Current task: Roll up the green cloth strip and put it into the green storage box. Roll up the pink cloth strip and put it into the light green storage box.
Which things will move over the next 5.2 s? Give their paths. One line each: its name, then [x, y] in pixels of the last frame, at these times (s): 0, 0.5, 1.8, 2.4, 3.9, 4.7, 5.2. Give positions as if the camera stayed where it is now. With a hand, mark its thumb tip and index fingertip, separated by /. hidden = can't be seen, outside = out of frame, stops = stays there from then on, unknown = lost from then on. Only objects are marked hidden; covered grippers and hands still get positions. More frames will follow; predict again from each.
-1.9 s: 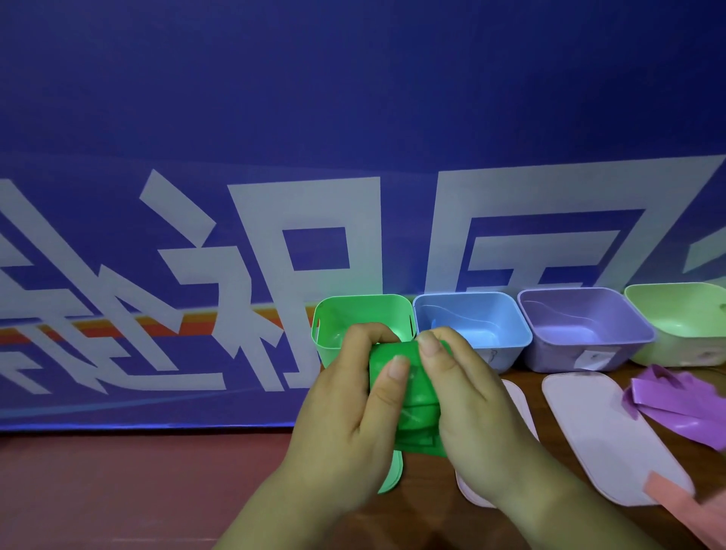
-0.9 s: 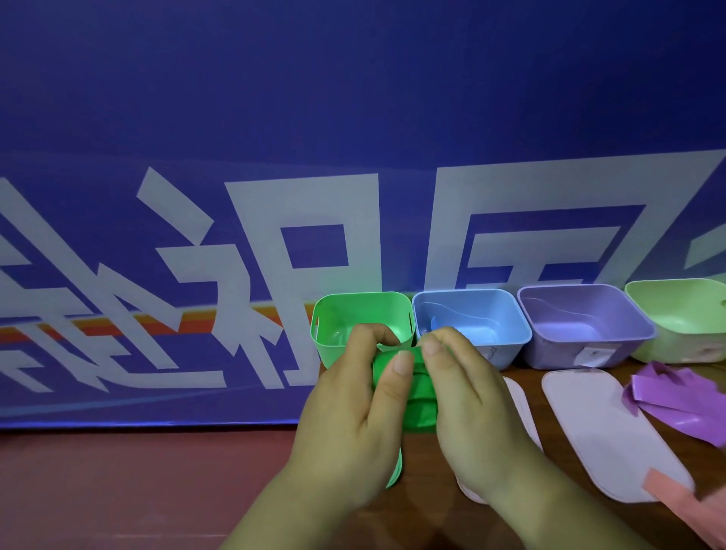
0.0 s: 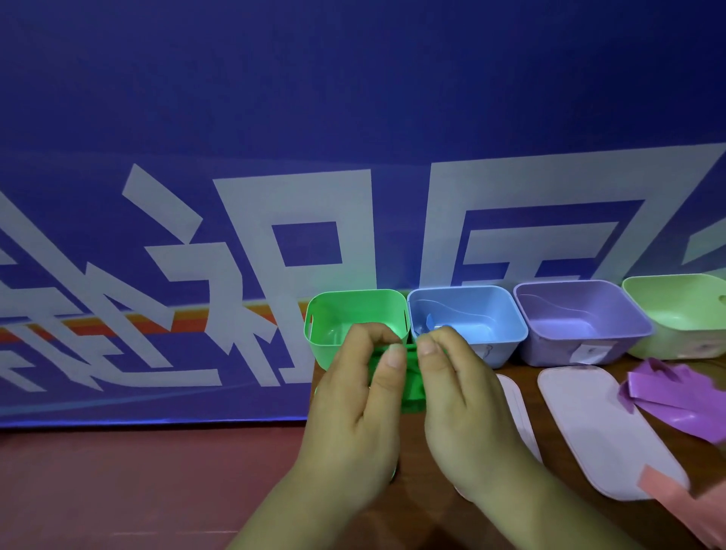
green cloth strip: [408, 378] [447, 362] [365, 336] [364, 330] stops
salmon-pink cloth strip: [691, 502] [691, 502] [691, 502] [691, 502] [691, 502] outside outside
left hand: [400, 351]/[406, 353] [446, 349]/[446, 332] [366, 338]/[367, 332] [364, 330]/[353, 312] [677, 501]/[652, 451] outside outside
right hand: [429, 343]/[419, 365] [451, 332]/[438, 340] [388, 340]/[397, 323] [400, 351]/[408, 329] outside outside outside

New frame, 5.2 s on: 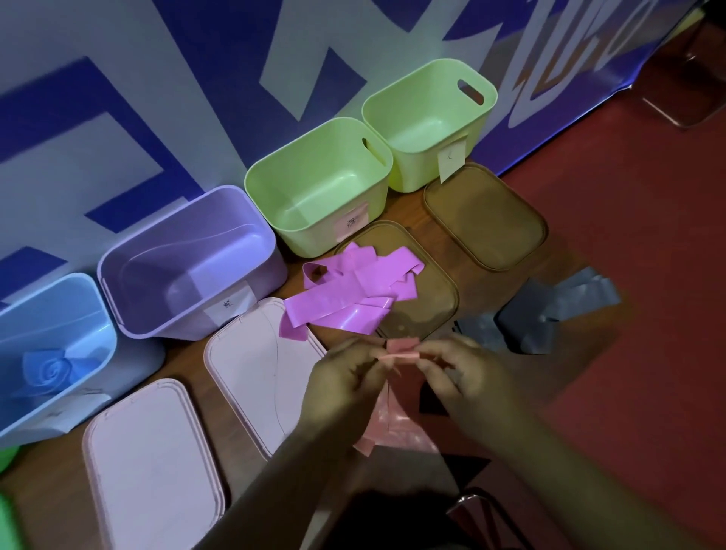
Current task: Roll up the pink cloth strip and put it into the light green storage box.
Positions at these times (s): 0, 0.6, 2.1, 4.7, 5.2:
salmon-pink cloth strip: [395, 397] [386, 400] [234, 549] hidden outside
left hand: [392, 358]/[391, 361] [342, 380]/[348, 393] [184, 496]/[174, 490] unknown
right hand: [421, 363]/[414, 351] [414, 446]/[410, 429] [259, 523]/[254, 539] unknown

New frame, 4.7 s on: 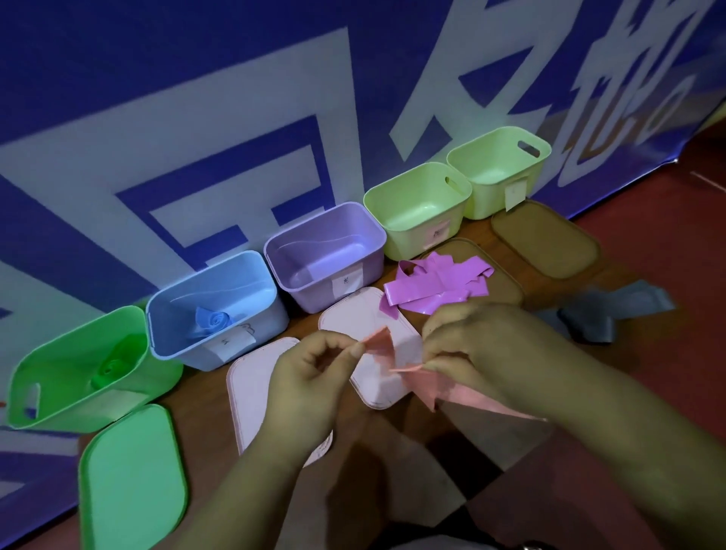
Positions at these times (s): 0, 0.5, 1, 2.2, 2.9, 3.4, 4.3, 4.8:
salmon-pink cloth strip: hidden [324, 440] [271, 480] [181, 538] [220, 503] [339, 414] [369, 389] [367, 379]

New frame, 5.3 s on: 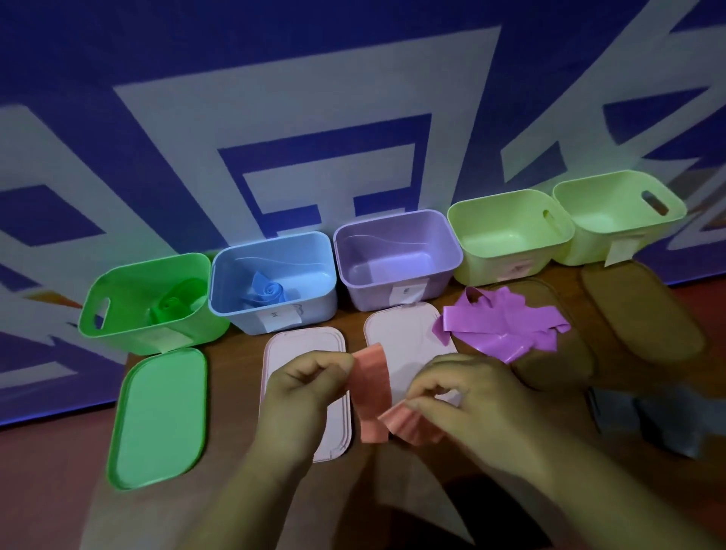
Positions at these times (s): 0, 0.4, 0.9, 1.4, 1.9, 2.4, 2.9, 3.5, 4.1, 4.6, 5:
salmon-pink cloth strip: [377, 399] [248, 431] [107, 542] [88, 541] [137, 493] [197, 495] [249, 492] [312, 495] [332, 473] [310, 463] [261, 489]
left hand: [349, 364]/[358, 365] [228, 409]/[243, 393] [86, 476]/[100, 465] [33, 509]/[102, 470] [134, 432]/[129, 436] [193, 428]/[173, 426] [242, 448]/[236, 435] [312, 428]/[318, 421] [326, 428]/[335, 396] [304, 425]/[311, 390] [256, 450]/[252, 425]
right hand: [408, 401]/[408, 397] [275, 415]/[266, 426] [140, 467]/[122, 470] [142, 456]/[120, 457] [176, 420]/[150, 423] [234, 419]/[208, 427] [288, 429]/[274, 432] [338, 431]/[325, 425] [349, 428]/[336, 410] [325, 420]/[315, 411] [284, 429]/[269, 419]

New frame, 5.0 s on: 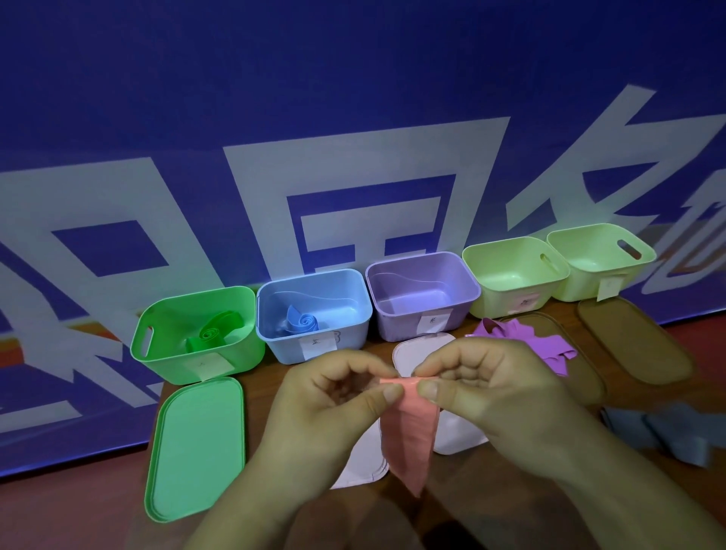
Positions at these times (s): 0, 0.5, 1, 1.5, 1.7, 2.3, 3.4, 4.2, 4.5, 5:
salmon-pink cloth strip: [410, 428] [346, 448] [303, 495] [326, 480] [356, 461] [440, 393] [419, 377] [411, 359] [422, 361] [419, 366]
left hand: [404, 397]/[399, 379] [342, 410]/[343, 396] [301, 458]/[306, 427] [319, 450]/[314, 427] [357, 424]/[353, 400] [443, 377]/[430, 351] [423, 354]/[411, 329] [400, 334]/[400, 302] [410, 337]/[404, 304] [405, 334]/[405, 317]
right hand: [415, 388]/[411, 374] [355, 426]/[351, 398] [332, 440]/[330, 424] [337, 433]/[337, 418] [366, 414]/[366, 393] [442, 373]/[440, 341] [423, 343]/[420, 327] [424, 336]/[422, 311] [429, 327]/[424, 308] [427, 329]/[420, 316]

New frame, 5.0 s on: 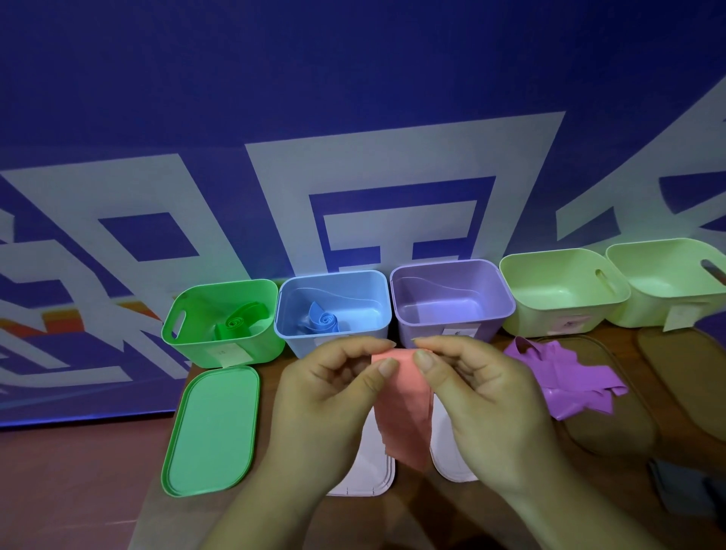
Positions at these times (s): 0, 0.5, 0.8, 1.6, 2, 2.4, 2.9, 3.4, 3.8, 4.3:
salmon-pink cloth strip: [403, 404] [396, 396] [401, 396] [403, 398] [402, 385] [402, 396] [406, 389] [411, 388] [404, 389] [403, 387]
left hand: [392, 366]/[393, 347] [384, 356]/[386, 334] [389, 355]/[390, 336] [397, 368]/[393, 337] [388, 355]/[387, 327] [387, 352]/[391, 332] [387, 357]/[390, 323] [399, 364]/[396, 319] [398, 355]/[386, 322] [389, 361]/[384, 332]
right hand: [420, 361]/[414, 345] [410, 369]/[413, 335] [413, 362]/[412, 338] [428, 359]/[422, 336] [414, 357]/[413, 327] [415, 367]/[414, 332] [423, 363]/[418, 333] [440, 342]/[420, 326] [420, 354]/[413, 323] [418, 364]/[416, 323]

